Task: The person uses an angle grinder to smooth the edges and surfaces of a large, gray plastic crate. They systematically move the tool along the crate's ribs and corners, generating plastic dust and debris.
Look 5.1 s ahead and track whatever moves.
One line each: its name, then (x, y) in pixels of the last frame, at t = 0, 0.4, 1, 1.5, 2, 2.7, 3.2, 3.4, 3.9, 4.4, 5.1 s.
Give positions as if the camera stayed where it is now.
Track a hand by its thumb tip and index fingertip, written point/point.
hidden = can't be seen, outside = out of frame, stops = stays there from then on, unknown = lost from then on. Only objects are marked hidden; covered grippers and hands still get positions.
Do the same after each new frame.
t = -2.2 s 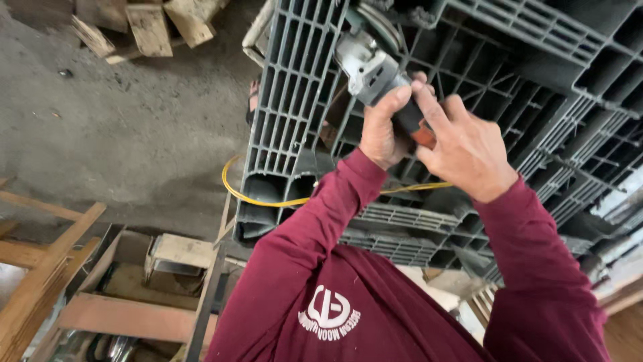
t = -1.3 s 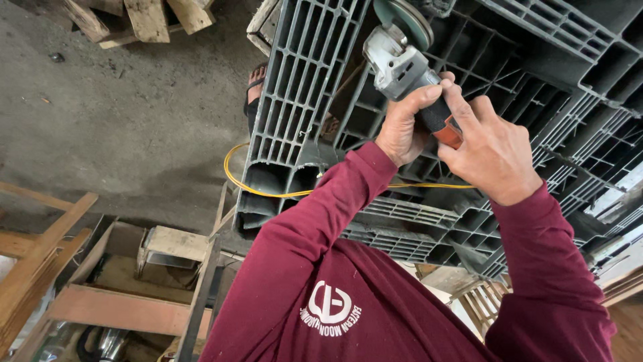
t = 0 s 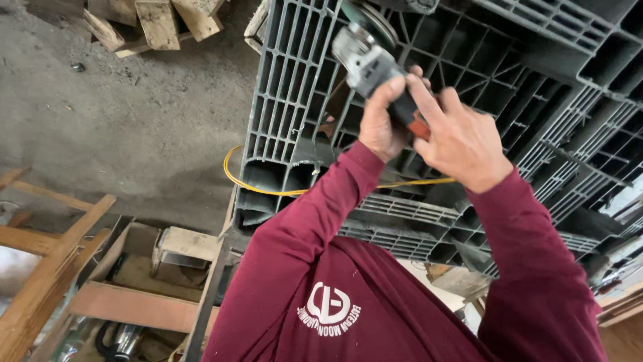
angle grinder: (382, 74) (377, 67) (387, 74) (394, 75) (405, 96) (397, 80) (448, 97) (446, 106) (435, 105) (422, 136) (372, 149)
left hand: (396, 82)/(415, 72) (394, 75)/(414, 63) (403, 80)/(422, 70) (411, 81)/(431, 72) (423, 107)/(435, 96) (415, 89)/(432, 78) (465, 109)/(476, 101) (465, 117)/(474, 108) (456, 116)/(467, 104) (435, 176)/(438, 142) (389, 176)/(376, 143)
right hand: (416, 141)/(411, 77) (417, 131)/(409, 69) (422, 136)/(417, 75) (429, 135)/(427, 77) (428, 158)/(438, 101) (430, 144)/(432, 83) (463, 164)/(482, 106) (467, 172)/(483, 111) (467, 167)/(473, 110) (411, 209)/(438, 135) (350, 183)/(376, 151)

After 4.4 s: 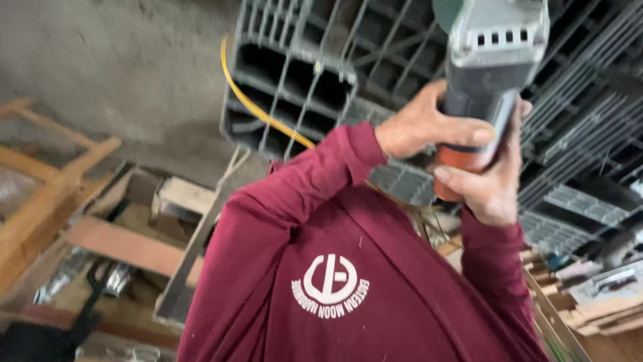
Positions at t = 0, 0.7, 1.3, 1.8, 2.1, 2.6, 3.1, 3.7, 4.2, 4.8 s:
angle grinder: (484, 85) (416, 96) (414, 98) (425, 92) (420, 97) (431, 127) (486, 142) (541, 151) (575, 171) (482, 138)
yellow power cord: (266, 117) (266, 117) (266, 117) (303, 168) (297, 172) (368, 198) stops
left hand: (486, 137)/(501, 99) (427, 130)/(422, 91) (425, 129)/(410, 78) (265, 156)/(237, 139) (254, 150)/(235, 140) (381, 176)/(392, 149) (470, 188)/(484, 162) (462, 122)/(456, 137) (514, 92)/(529, 84) (403, 138)/(407, 119)
right hand: (443, 172)/(504, 91) (379, 133)/(420, 100) (383, 121)/(419, 89) (416, 108)/(409, 75) (412, 119)/(407, 85) (440, 124)/(416, 113) (500, 151)/(477, 93) (558, 179)/(528, 97) (617, 197)/(574, 108) (485, 170)/(463, 120)

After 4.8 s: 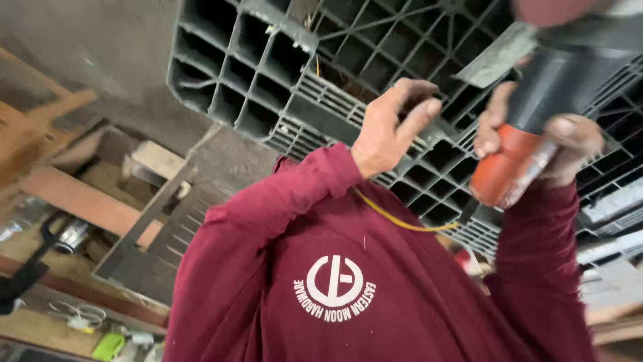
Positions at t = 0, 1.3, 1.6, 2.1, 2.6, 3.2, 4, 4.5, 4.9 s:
angle grinder: (548, 90) (364, 91) (362, 90) (359, 90) (359, 89) (373, 91) (356, 75) (358, 80) (346, 74)
left hand: (437, 108)/(440, 89) (377, 85)/(385, 77) (375, 85)/(383, 76) (370, 81)/(380, 75) (369, 81)/(377, 72) (385, 91)/(386, 80) (369, 72)/(372, 67) (366, 73)/(369, 60) (359, 69)/(364, 62)
right hand: (555, 125)/(520, 75) (381, 132)/(360, 86) (379, 132)/(359, 91) (376, 130)/(360, 95) (375, 129)/(360, 91) (390, 136)/(371, 95) (376, 119)/(361, 84) (379, 118)/(363, 80) (369, 117)/(351, 80)

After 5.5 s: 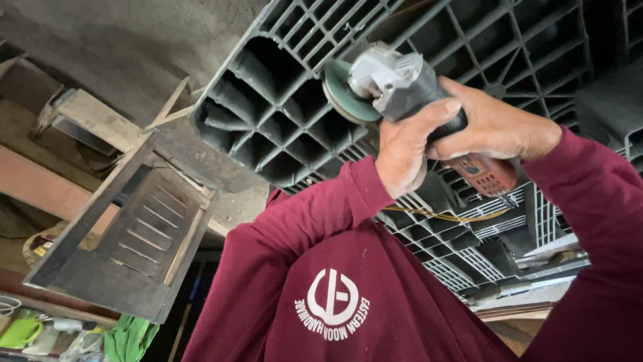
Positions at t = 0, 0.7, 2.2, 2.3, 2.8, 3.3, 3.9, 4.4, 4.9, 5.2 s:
angle grinder: (422, 103) (423, 98) (425, 101) (429, 106) (431, 101) (436, 101) (426, 80) (423, 77) (443, 98) (444, 93)
left hand: (446, 106)/(444, 91) (446, 104)/(444, 91) (445, 103)/(447, 91) (447, 106)/(449, 93) (448, 98)/(449, 88) (455, 95)/(456, 86) (448, 84)/(454, 79) (446, 82)/(451, 74) (462, 97)/(466, 86) (464, 92)/(466, 81)
right hand: (434, 156)/(411, 105) (437, 153)/(417, 107) (435, 152)/(415, 106) (436, 154)/(416, 106) (438, 150)/(419, 108) (445, 145)/(427, 112) (442, 136)/(419, 99) (437, 136)/(416, 89) (445, 148)/(430, 99) (449, 146)/(433, 95)

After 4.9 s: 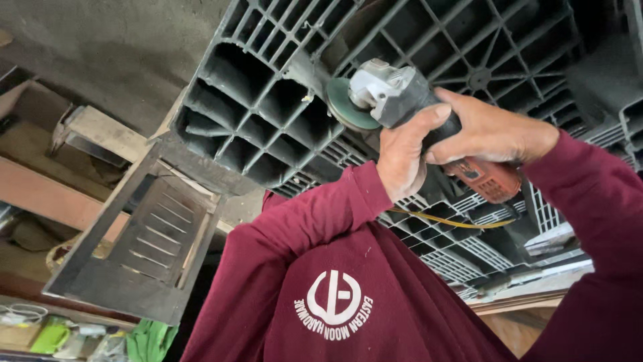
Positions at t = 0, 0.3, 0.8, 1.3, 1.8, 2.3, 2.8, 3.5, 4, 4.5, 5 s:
angle grinder: (420, 111) (421, 106) (433, 114) (423, 108) (413, 110) (422, 109) (431, 108) (415, 85) (401, 76) stops
left hand: (437, 110)/(441, 98) (438, 105)/(440, 94) (454, 109)/(455, 98) (451, 121)/(447, 103) (437, 112)/(434, 98) (436, 105)/(440, 96) (446, 103)/(448, 94) (434, 87)/(437, 80) (423, 79)/(428, 72) (424, 77)/(427, 70) (422, 71)/(427, 66)
right hand: (426, 157)/(409, 113) (430, 155)/(411, 108) (442, 158)/(425, 114) (440, 164)/(418, 110) (428, 157)/(409, 110) (429, 154)/(410, 111) (437, 153)/(421, 115) (431, 138)/(413, 98) (421, 128)/(400, 90) (422, 127)/(400, 88) (417, 122)/(391, 83)

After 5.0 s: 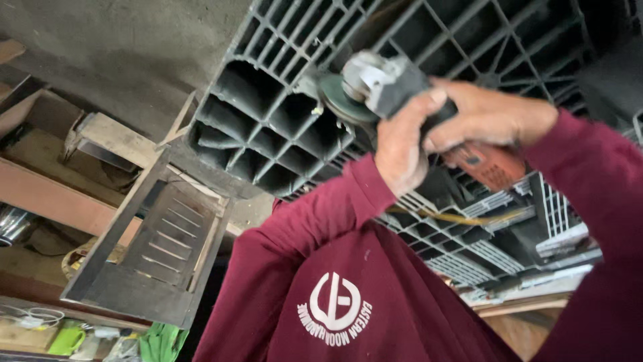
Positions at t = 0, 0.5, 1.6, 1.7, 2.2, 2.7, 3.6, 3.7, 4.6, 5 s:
angle grinder: (415, 101) (407, 97) (401, 97) (383, 90) (407, 86) (403, 92) (405, 88) (407, 85) (408, 79) (410, 78)
left hand: (432, 95)/(437, 87) (425, 91)/(428, 85) (418, 94)/(422, 88) (411, 90)/(416, 86) (428, 81)/(430, 76) (424, 85)/(425, 80) (421, 78)/(428, 75) (426, 80)/(432, 77) (429, 84)/(431, 78) (423, 67)/(433, 68)
right hand: (428, 145)/(401, 105) (420, 142)/(400, 105) (413, 147)/(398, 110) (408, 144)/(391, 105) (424, 133)/(403, 96) (418, 135)/(401, 99) (421, 128)/(405, 97) (424, 129)/(403, 91) (425, 132)/(420, 80) (422, 118)/(408, 91)

